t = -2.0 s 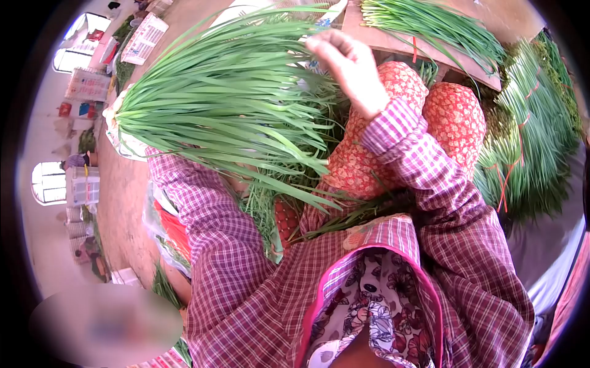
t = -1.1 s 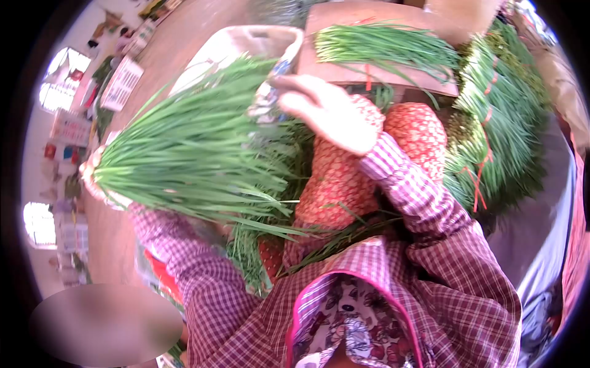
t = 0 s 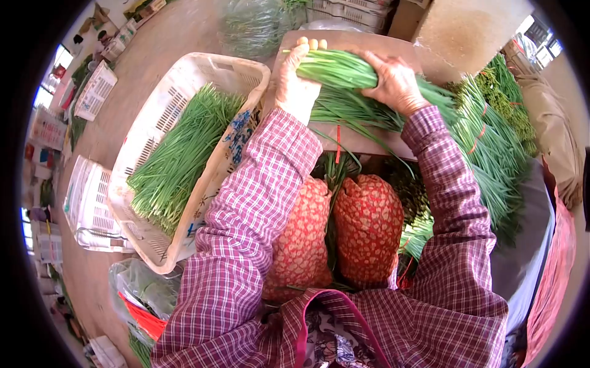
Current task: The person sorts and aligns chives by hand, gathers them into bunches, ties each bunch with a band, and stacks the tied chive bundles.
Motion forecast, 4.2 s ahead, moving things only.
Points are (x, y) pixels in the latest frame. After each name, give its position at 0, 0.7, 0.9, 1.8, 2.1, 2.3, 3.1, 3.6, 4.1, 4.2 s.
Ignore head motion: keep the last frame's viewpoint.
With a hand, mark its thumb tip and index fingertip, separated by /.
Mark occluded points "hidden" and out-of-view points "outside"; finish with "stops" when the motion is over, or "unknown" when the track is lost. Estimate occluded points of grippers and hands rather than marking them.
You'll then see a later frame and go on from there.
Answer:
bunch of green chives: (369, 75) (350, 89) (348, 101) (372, 109) stops
bunch of green chives: hidden hidden hidden hidden hidden hidden (170, 165) (169, 169) (168, 170) (169, 180)
left hand: (302, 45)/(301, 41) (335, 114)/(332, 70) (332, 130)/(321, 74) (147, 216)/(147, 216) (158, 207)/(161, 211) (159, 206)/(162, 209) (163, 195)/(154, 191) (175, 179)/(166, 172) (160, 184)/(165, 183) (158, 190)/(161, 183)
right hand: (361, 86)/(355, 49) (332, 112)/(332, 58) (331, 123)/(335, 78) (189, 181)/(173, 155) (174, 209)/(156, 190) (176, 215)/(154, 196) (158, 180)/(154, 163) (159, 182)/(153, 170) (160, 185)/(154, 169) (168, 198)/(152, 179)

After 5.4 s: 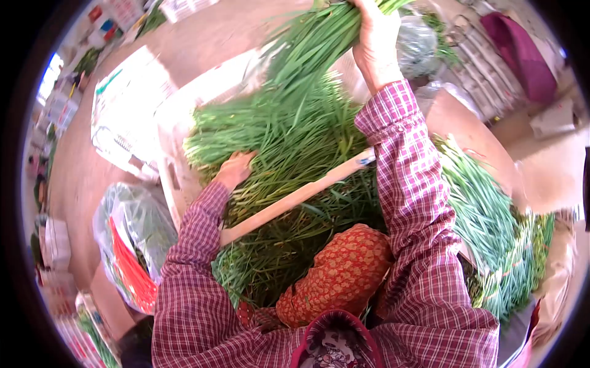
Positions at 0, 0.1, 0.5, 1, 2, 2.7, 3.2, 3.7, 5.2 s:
bunch of green chives: (318, 39) (336, 44) (298, 209) (256, 284) (229, 270) (223, 285) (210, 277) (225, 291) (214, 271)
small handful of chive stalks: hidden hidden hidden hidden hidden hidden (356, 184) hidden (290, 234)
left hand: (245, 168)/(256, 151) (244, 163)/(251, 147) (153, 158)/(177, 135) (250, 321)/(283, 279) (241, 294)/(249, 269) (235, 309)/(241, 284) (221, 303)/(224, 292) (238, 304)/(239, 297) (225, 299)/(228, 289)
right hand: outside outside (371, 112)/(360, 104) (249, 205)/(234, 202) (230, 265)/(241, 233) (247, 257)/(253, 245) (380, 172)/(386, 161) (223, 262)/(230, 241) (248, 249)/(257, 222)

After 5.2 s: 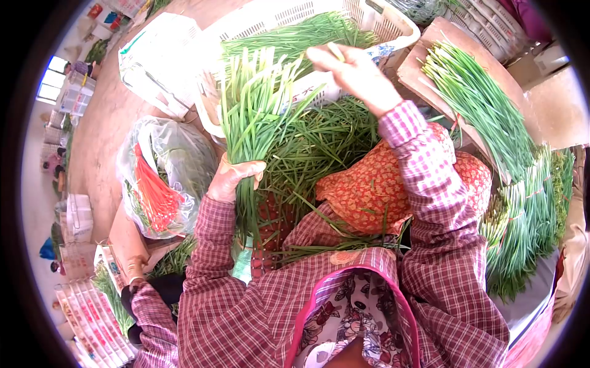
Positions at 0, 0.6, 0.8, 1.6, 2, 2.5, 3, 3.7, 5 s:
bunch of green chives: (251, 133) (228, 140) (230, 136) (209, 143) (227, 135) (209, 139) (247, 133) (246, 141) (254, 145)
small handful of chive stalks: (339, 57) (425, 70) (365, 104) (432, 48) (352, 86) (414, 110) (316, 37) (343, 29) (382, 84)
left hand: (259, 168)/(262, 160) (238, 161)/(245, 158) (238, 159)/(246, 159) (219, 163)/(231, 166) (236, 162)/(250, 144) (225, 165)/(238, 150) (257, 170)/(270, 155) (254, 173)/(264, 176) (259, 181)/(269, 166)
right hand: (305, 57)/(307, 61) (436, 14)/(428, 13) (335, 43)/(332, 52) (414, 41)/(416, 43) (311, 47)/(314, 47) (353, 105)/(355, 103) (279, 40)/(287, 31) (311, 30)/(309, 34) (333, 36)/(324, 37)

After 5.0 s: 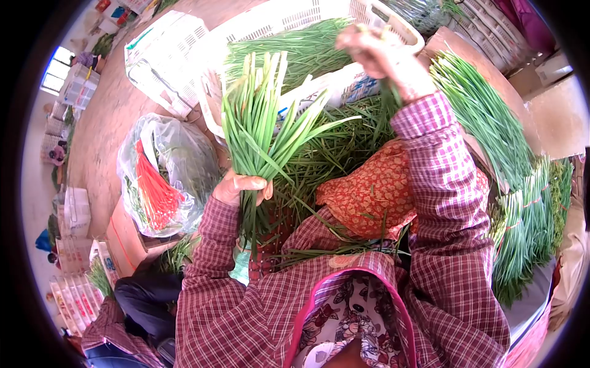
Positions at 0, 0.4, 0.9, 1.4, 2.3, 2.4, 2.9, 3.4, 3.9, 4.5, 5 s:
bunch of green chives: (258, 147) (254, 140) (262, 139) (232, 145) (251, 139) (254, 138) (239, 142) (258, 112) (256, 130) (248, 133) (206, 142)
small handful of chive stalks: (387, 92) (371, 114) (350, 108) (434, 43) (305, 128) (302, 123) (341, 117) (287, 89) (342, 132) (348, 79) (386, 65)
left hand: (261, 183)/(272, 168) (261, 170)/(270, 167) (269, 171)/(276, 173) (241, 170)/(252, 171) (260, 169)/(270, 169) (266, 168)/(275, 168) (258, 158)/(268, 132) (284, 141)/(281, 125) (273, 145)/(287, 130) (260, 145)/(272, 121) (215, 144)/(227, 119)
right hand: (342, 43)/(333, 43) (337, 91)/(332, 95) (316, 69)/(315, 59) (451, 32)/(450, 36) (318, 69)/(294, 65) (308, 62)/(292, 57) (396, 35)/(383, 43) (255, 99)/(274, 70) (295, 95)/(292, 83) (317, 62)/(317, 51) (366, 65)/(379, 58)

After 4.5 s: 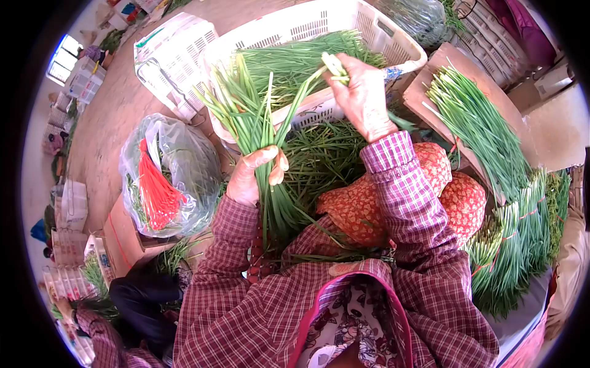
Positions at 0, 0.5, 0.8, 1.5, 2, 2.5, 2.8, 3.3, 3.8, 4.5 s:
bunch of green chives: (258, 138) (216, 144) (239, 141) (252, 142) (252, 140) (257, 144) (253, 148) (238, 151) (235, 151) (238, 144)
small handful of chive stalks: (355, 92) (390, 80) (317, 138) (314, 139) (327, 124) (312, 124) (340, 79) (322, 123) (346, 115) (276, 146)
left hand: (270, 150)/(281, 128) (226, 147)/(238, 124) (253, 149)/(266, 128) (269, 153)/(277, 138) (270, 152)/(275, 137) (264, 162)/(277, 144) (261, 168)/(272, 156) (248, 168)/(262, 150) (246, 169)/(260, 149) (259, 169)/(252, 143)
right hand: (327, 75)/(328, 64) (372, 80)/(384, 73) (301, 74)/(297, 77) (281, 79)/(278, 85) (275, 91)/(290, 68) (276, 108)/(277, 100) (330, 70)/(331, 56) (266, 105)/(285, 82) (302, 69)/(304, 62) (231, 104)/(237, 95)

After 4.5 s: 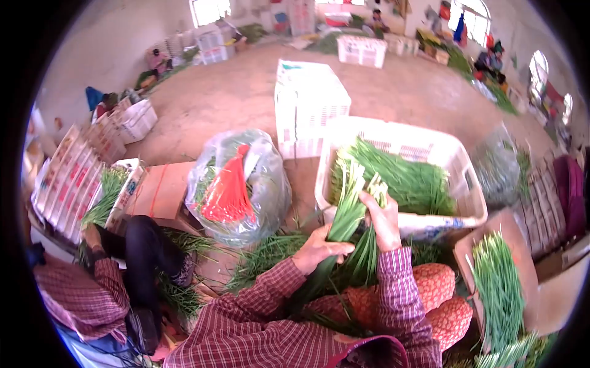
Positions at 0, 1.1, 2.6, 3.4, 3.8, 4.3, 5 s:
bunch of green chives: (344, 221) (332, 209) (354, 264) (340, 243) (320, 196) (332, 189) (345, 191)
small handful of chive stalks: (369, 239) (387, 229) hidden hidden hidden hidden hidden
left hand: (348, 247)/(351, 226) (343, 209)/(346, 206) (369, 238)/(377, 228) (351, 213)/(358, 203) (309, 163)/(315, 146) (272, 174)/(271, 164) (255, 174)/(257, 170)
right hand: (361, 195)/(364, 189) (375, 194)/(381, 181) (350, 209)/(373, 164) (332, 220)/(357, 150) (319, 220)/(336, 181) (330, 208)/(345, 179) (344, 211)/(360, 182)

